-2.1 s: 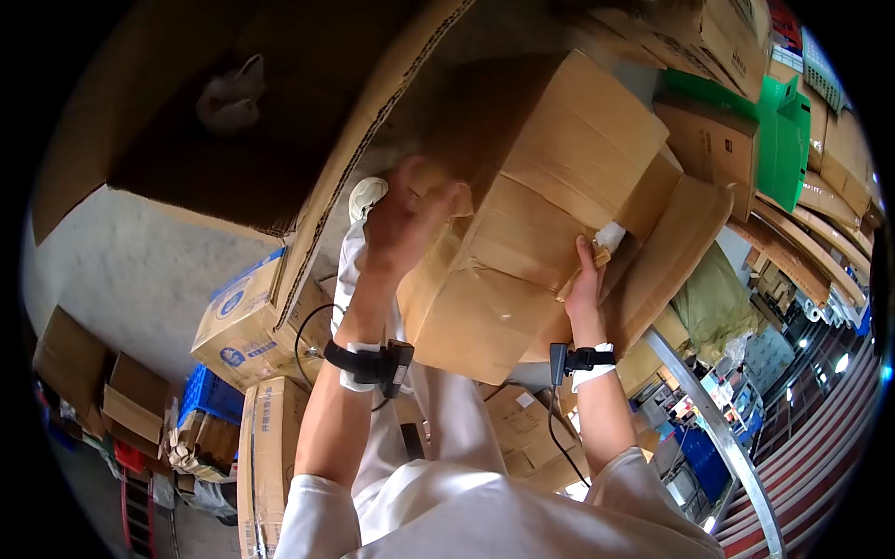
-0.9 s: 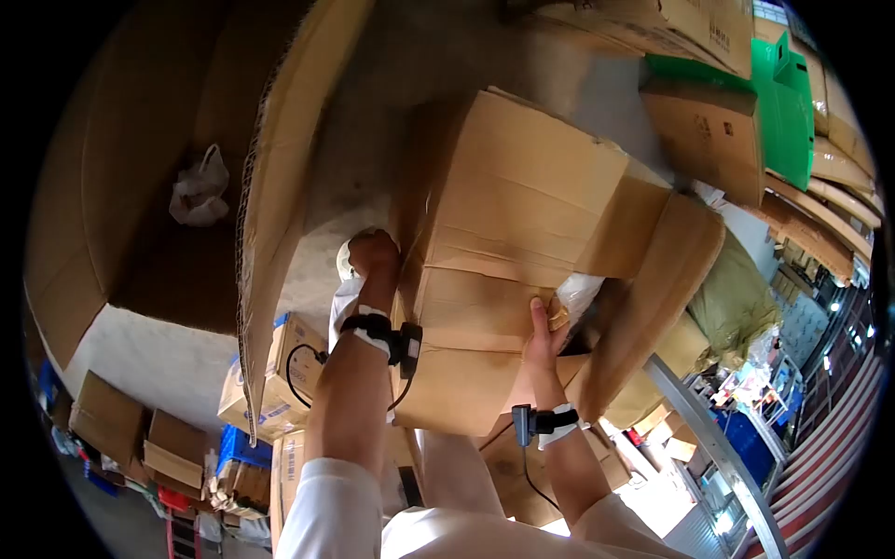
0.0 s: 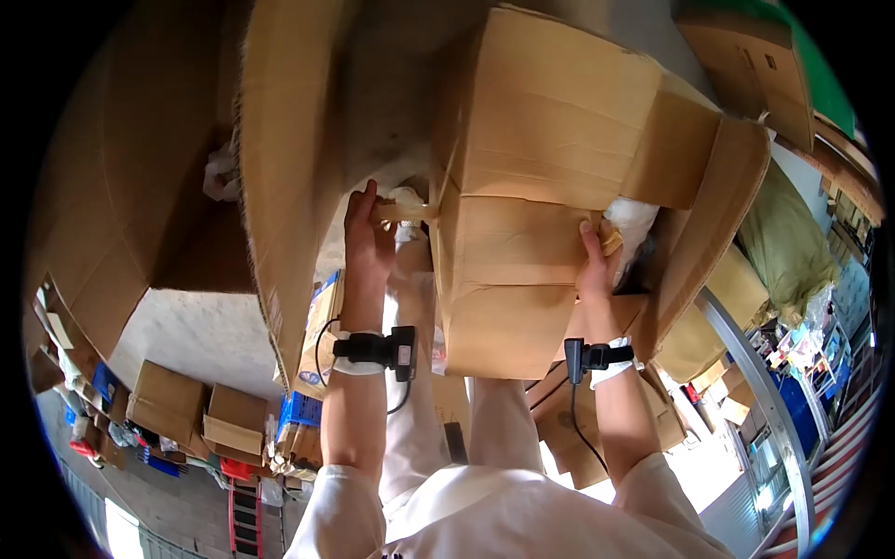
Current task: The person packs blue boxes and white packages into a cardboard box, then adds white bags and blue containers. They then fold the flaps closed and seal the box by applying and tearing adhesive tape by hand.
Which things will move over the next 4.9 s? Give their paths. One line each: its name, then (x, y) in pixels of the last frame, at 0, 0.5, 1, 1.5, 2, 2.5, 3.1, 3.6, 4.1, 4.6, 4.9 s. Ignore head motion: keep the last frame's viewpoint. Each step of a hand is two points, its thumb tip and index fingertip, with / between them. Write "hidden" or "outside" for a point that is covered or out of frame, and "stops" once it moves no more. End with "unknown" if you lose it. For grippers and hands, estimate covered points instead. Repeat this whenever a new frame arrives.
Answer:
brown cardboard box with open flaps: (573, 203) (553, 197) (531, 222) (541, 219) (522, 217) (491, 244) (425, 331) (511, 293) (491, 279) (504, 264) (529, 267)
crumpled wad of brown tape: (610, 240) (617, 239) (594, 262) (603, 258) (573, 260) (595, 290) (496, 456) (544, 376) (547, 347) (550, 334) (550, 325)
strip of brown packing tape: (400, 212) (430, 244) (412, 331) (412, 376) (369, 395) (379, 352) (455, 428) hidden hidden hidden hidden
left hand: (368, 186)/(367, 204) (402, 223)/(396, 234) (405, 300)/(393, 311) (403, 342)/(392, 349) (345, 373)/(346, 377) (342, 343)/(374, 324) (416, 440)/(454, 389) (432, 430)/(437, 411) (460, 350)/(470, 337) (483, 346)/(475, 342) (479, 342)/(476, 341)
right hand: (587, 224)/(588, 221) (590, 225)/(604, 215) (570, 239)/(572, 240) (582, 237)/(582, 238) (546, 238)/(548, 237) (575, 272)/(588, 270) (478, 448)/(489, 420) (549, 381)/(548, 368) (535, 349)/(557, 325) (532, 338)/(560, 314) (533, 333)/(554, 309)

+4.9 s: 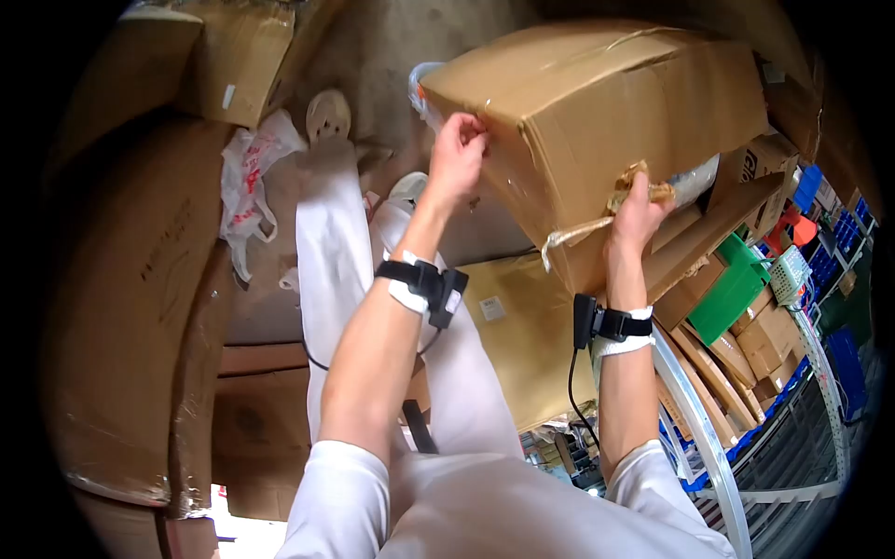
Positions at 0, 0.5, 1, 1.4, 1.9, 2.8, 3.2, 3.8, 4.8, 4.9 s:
brown cardboard box with open flaps: (608, 147) (606, 146) (604, 139) (605, 130) (605, 133) (601, 131) (605, 130) (632, 141) (700, 151) (700, 151)
crumpled wad of brown tape: (635, 187) (643, 186) (645, 188) (640, 187) (641, 187) (606, 141) (595, 117) (591, 114) (701, 170) (713, 173)
long strip of clear packing tape: (573, 67) (573, 67) (519, 108) (510, 101) (501, 113) (474, 139) (504, 117) (592, 140) (645, 94) (652, 85)
left hand: (487, 133)/(482, 128) (494, 139)/(491, 132) (496, 147)/(496, 145) (486, 143)/(491, 149) (488, 144)/(512, 152) (464, 148)/(461, 172) (476, 164)/(485, 196) (603, 286)/(577, 317) (677, 276)/(648, 258) (665, 222)/(631, 219)
right hand: (640, 171)/(660, 177) (642, 164)/(659, 174) (647, 168)/(665, 175) (645, 168)/(659, 177) (643, 167)/(662, 178) (601, 142)/(633, 112) (582, 115)/(613, 92) (586, 122)/(612, 91) (714, 143)/(695, 130) (725, 146)/(706, 139)

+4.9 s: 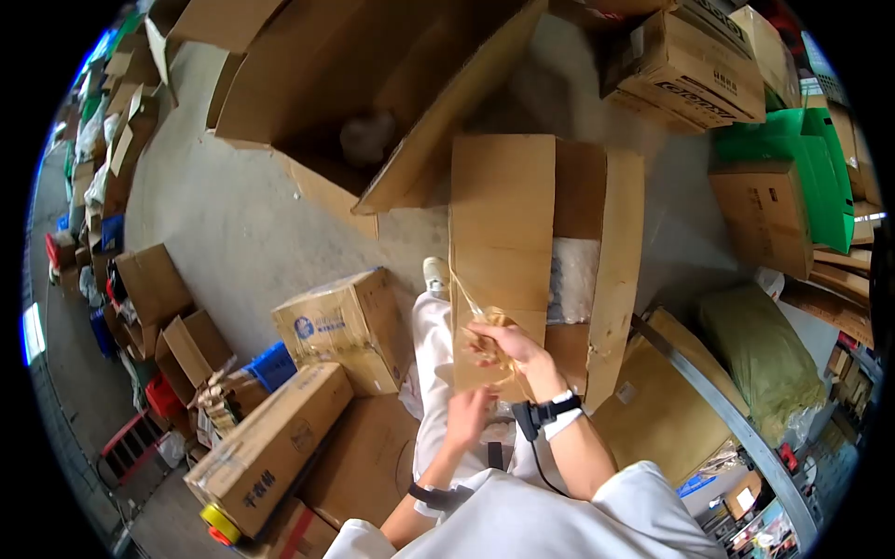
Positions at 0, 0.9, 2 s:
brown cardboard box with open flaps: (538, 266) (561, 266) (610, 254)
crumpled wad of brown tape: (491, 337) (536, 350) (553, 297)
long strip of clear packing tape: (466, 296) (505, 233) (609, 200)
left hand: (482, 387)/(489, 384) (467, 285)/(452, 267) (644, 126)/(647, 130)
right hand: (472, 328)/(467, 333) (542, 318)/(542, 352) (566, 278)/(551, 289)

